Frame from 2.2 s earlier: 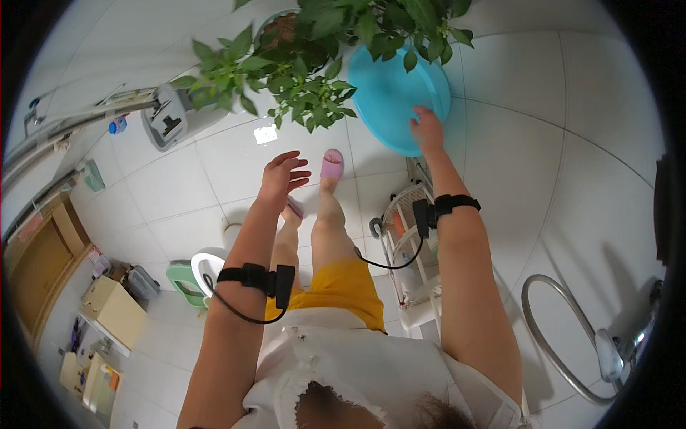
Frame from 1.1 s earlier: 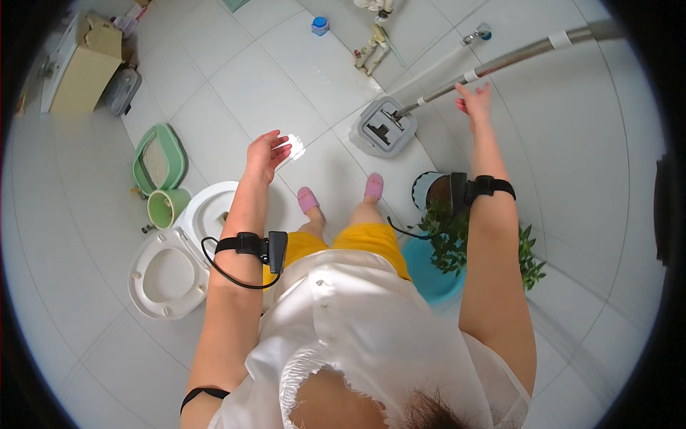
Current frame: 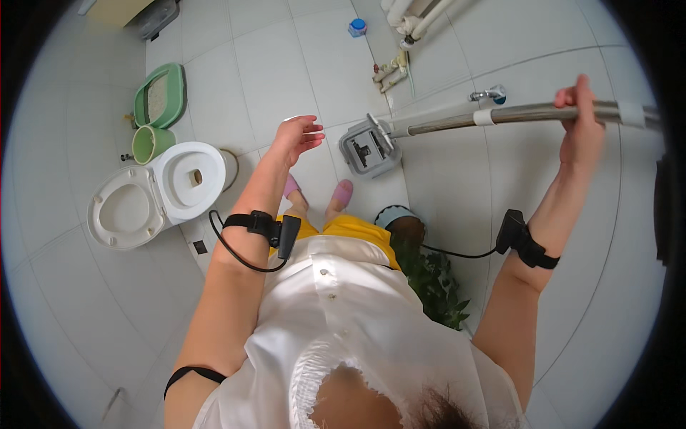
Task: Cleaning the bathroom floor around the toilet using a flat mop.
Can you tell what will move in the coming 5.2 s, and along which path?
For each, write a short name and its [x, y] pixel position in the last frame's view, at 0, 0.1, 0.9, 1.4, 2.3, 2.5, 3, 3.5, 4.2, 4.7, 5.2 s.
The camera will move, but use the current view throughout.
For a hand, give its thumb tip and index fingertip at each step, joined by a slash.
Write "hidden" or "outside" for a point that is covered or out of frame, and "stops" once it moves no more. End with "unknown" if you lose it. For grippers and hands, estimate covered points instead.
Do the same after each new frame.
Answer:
flat mop with long metal handle: [493, 116] [483, 106] [203, 141] [155, 130] [248, 13] [261, 13] [244, 19] [259, 32] [254, 45] [287, 56] [244, 78]
left hand: [310, 117]/[315, 117] [298, 111]/[303, 108] unknown
right hand: [580, 76]/[568, 94] [567, 60]/[556, 81] [223, 133]/[225, 122] [181, 128]/[184, 127] [270, 26]/[273, 27] [284, 24]/[287, 25] [267, 39]/[270, 41] [276, 46]/[277, 45] [278, 65]/[277, 67] [314, 72]/[314, 75] [265, 91]/[266, 94]

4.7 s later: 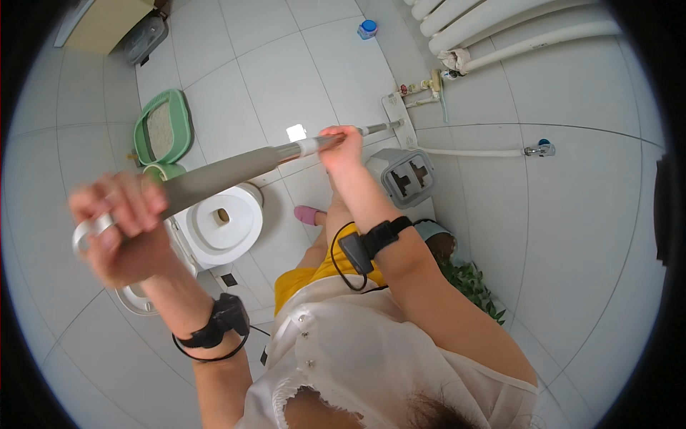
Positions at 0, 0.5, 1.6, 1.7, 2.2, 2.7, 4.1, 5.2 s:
flat mop with long metal handle: [319, 143] [268, 189] [187, 265] [177, 254] [167, 247] [28, 235] [44, 186] [39, 195]
left hand: [112, 234]/[107, 218] [107, 371]/[107, 366] outside outside unknown
right hand: [339, 123]/[340, 127] [283, 153]/[285, 158] [214, 226]/[218, 229] [204, 219]/[208, 223] [205, 216]/[209, 220] [150, 200]/[161, 209] [117, 118]/[121, 117] [110, 96]/[112, 99]

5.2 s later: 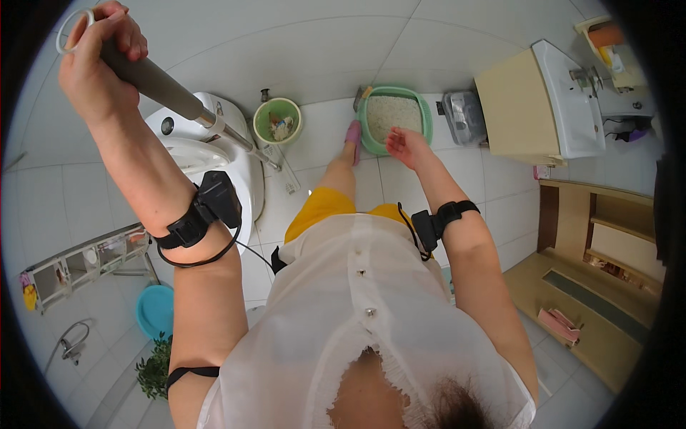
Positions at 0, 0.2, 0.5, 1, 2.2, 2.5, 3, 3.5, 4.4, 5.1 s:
flat mop with long metal handle: [226, 131] [219, 136] [209, 141] [283, 119] [297, 141] [279, 174] [294, 140] [269, 168] [207, 222] [217, 218]
small green waste bin: [278, 122] [278, 122] [278, 122] [278, 122] [278, 122] [278, 122] [278, 122] [278, 122] [278, 122] [296, 118]
left hand: [115, 14]/[126, 8] [111, 20]/[122, 15] [83, 54]/[97, 45] [82, 135]/[110, 105] [239, 286]/[216, 276] [122, 326]/[110, 303] [212, 275]/[196, 268] [113, 343]/[103, 317] [142, 428]/[128, 408] [132, 427]/[116, 401]
right hand: [396, 128]/[391, 127] [397, 125]/[393, 125] [381, 124]/[379, 128] [274, 146]/[263, 167] [302, 131]/[304, 133] [288, 160]/[288, 162] [303, 129]/[302, 132] [291, 150]/[289, 153] [238, 188]/[241, 191] [244, 182]/[252, 187]

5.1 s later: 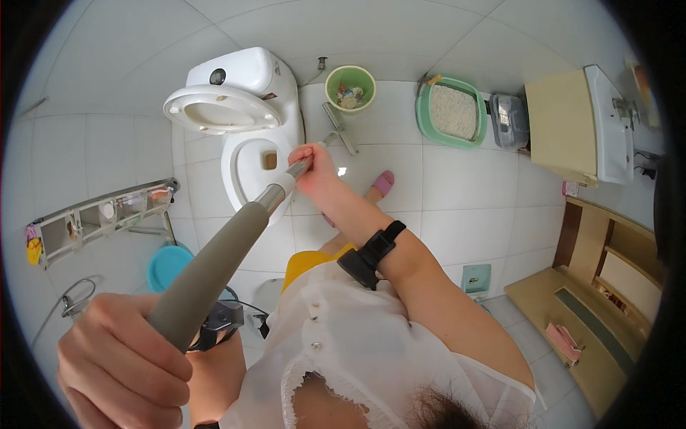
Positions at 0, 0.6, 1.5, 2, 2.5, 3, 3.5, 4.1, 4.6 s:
flat mop with long metal handle: [294, 173] [308, 160] [298, 149] [290, 137] [264, 221] [318, 225] [294, 299] [278, 322] [280, 316]
small green waste bin: [349, 89] [386, 86] stops
left hand: outside/[152, 411] outside/[147, 408] [125, 286]/[135, 300] [220, 284]/[220, 293] [112, 376]/[121, 374] [207, 367]/[213, 357] outside outside [209, 419]/[219, 414]
right hand: [302, 144]/[311, 151] [325, 133]/[331, 136] [302, 136]/[303, 140] [295, 117]/[295, 119] [280, 181]/[281, 184] [334, 174]/[332, 177] [296, 232]/[294, 236] [279, 274]/[281, 278] [304, 254]/[305, 260]

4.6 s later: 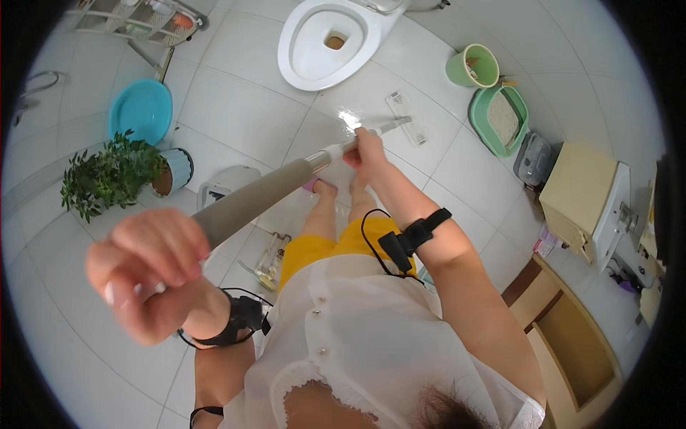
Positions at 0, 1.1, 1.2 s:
flat mop with long metal handle: [339, 150] [286, 60] [302, 54]
right hand: [352, 125]/[345, 133] [316, 76]/[311, 82] [324, 75]/[319, 81]

